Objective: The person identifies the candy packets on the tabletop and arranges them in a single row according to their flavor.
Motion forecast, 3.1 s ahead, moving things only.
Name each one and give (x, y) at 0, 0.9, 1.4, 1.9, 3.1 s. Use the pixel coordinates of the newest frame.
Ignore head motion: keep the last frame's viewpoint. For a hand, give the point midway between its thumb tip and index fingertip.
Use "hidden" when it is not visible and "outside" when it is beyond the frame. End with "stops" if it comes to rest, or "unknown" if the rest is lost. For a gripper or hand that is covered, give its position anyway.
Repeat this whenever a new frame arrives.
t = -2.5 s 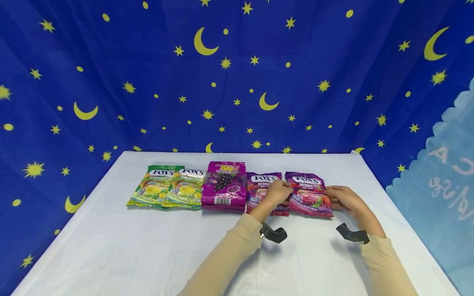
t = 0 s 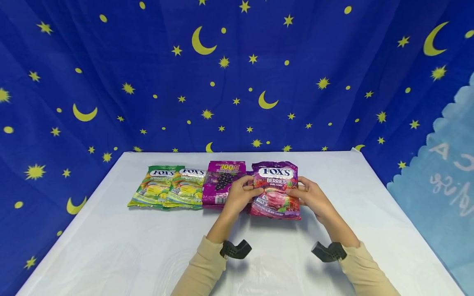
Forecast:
purple Fox's Berries candy packet: (276, 191) (277, 191) (278, 192) (288, 195) (305, 194)
left hand: (258, 184) (259, 184) (261, 185) (271, 190) (285, 187)
right hand: (287, 184) (287, 184) (288, 186) (299, 188) (317, 188)

